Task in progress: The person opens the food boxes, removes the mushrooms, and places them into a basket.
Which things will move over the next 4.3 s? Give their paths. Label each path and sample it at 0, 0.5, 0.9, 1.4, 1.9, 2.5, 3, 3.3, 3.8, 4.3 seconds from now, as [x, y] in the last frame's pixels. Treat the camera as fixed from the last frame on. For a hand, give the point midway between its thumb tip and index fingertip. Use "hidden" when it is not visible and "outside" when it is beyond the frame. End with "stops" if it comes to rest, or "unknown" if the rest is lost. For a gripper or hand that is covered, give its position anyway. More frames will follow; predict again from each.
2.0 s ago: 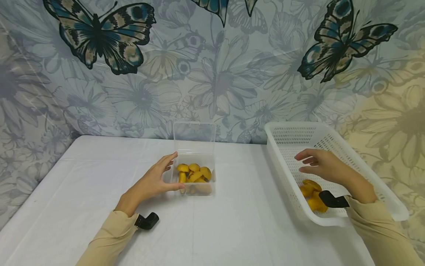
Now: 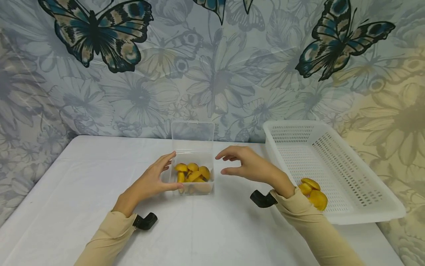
yellow mushroom: [194, 176] [194, 176] [194, 176] [194, 176] [193, 175] [196, 168] [205, 161] [210, 157] [222, 151] [236, 148]
right hand: [225, 167] [208, 171] [202, 173] [197, 177] [195, 181] [196, 169] [206, 157] [212, 152] [226, 146] [241, 142]

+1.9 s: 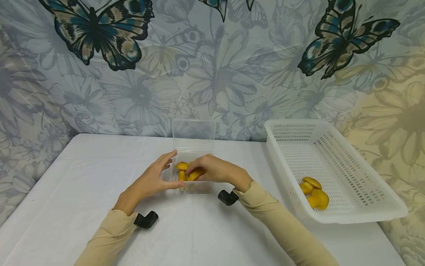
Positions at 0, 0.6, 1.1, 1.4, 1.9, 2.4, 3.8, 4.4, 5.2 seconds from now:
yellow mushroom: [195, 174] [197, 167] [206, 160] [211, 156] [223, 150] [238, 147] [289, 145] [306, 148] [302, 164]
right hand: [196, 180] [197, 168] [207, 156] [214, 151] [227, 145] [243, 141] [298, 140] [316, 145] [308, 161]

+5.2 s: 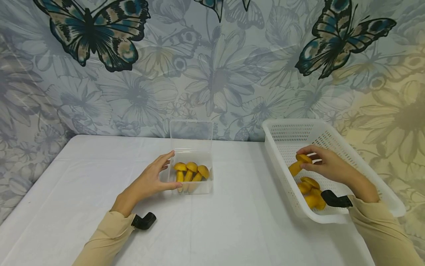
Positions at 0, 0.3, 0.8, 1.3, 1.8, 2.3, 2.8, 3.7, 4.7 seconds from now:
yellow mushroom: [299, 164] [300, 168] [298, 171] [296, 170] [291, 169] stops
right hand: [306, 161] [306, 168] [303, 171] [302, 169] [301, 163] [292, 157] [274, 154] [236, 160] [207, 165]

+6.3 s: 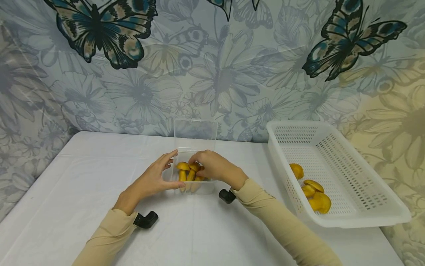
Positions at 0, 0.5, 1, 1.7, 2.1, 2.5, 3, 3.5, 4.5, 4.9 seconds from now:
yellow mushroom: [193, 171] [193, 170] [192, 173] [199, 163] [208, 157] [217, 155] [232, 153] [254, 150] [298, 153] [305, 157]
right hand: [198, 170] [198, 170] [196, 174] [205, 160] [215, 155] [226, 152] [240, 152] [263, 148] [308, 149] [315, 154]

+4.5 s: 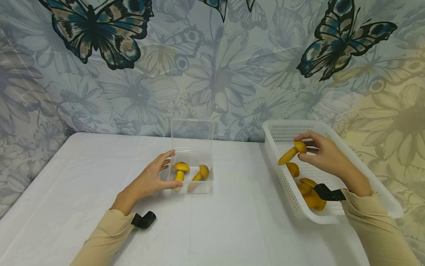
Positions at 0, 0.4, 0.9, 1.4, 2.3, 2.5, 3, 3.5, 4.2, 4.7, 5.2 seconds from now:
yellow mushroom: [294, 151] [300, 155] [304, 163] [306, 172] [301, 173] stops
right hand: [303, 148] [310, 152] [312, 161] [311, 171] [307, 170] [305, 166] [291, 158] [266, 156] [226, 157] [203, 164] [193, 169]

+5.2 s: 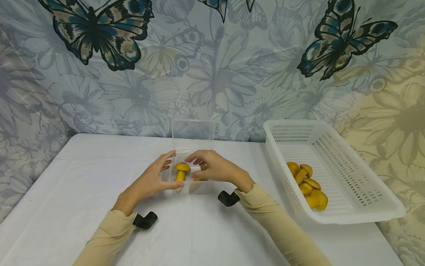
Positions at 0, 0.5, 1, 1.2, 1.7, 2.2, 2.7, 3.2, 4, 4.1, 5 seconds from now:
yellow mushroom: [181, 171] [181, 171] [182, 172] [182, 173] [181, 173] [183, 174] [194, 164] [212, 153] [244, 146] [247, 146] [292, 157]
right hand: [194, 170] [188, 170] [185, 171] [186, 172] [186, 173] [187, 173] [200, 160] [218, 151] [251, 144] [256, 144] [302, 155]

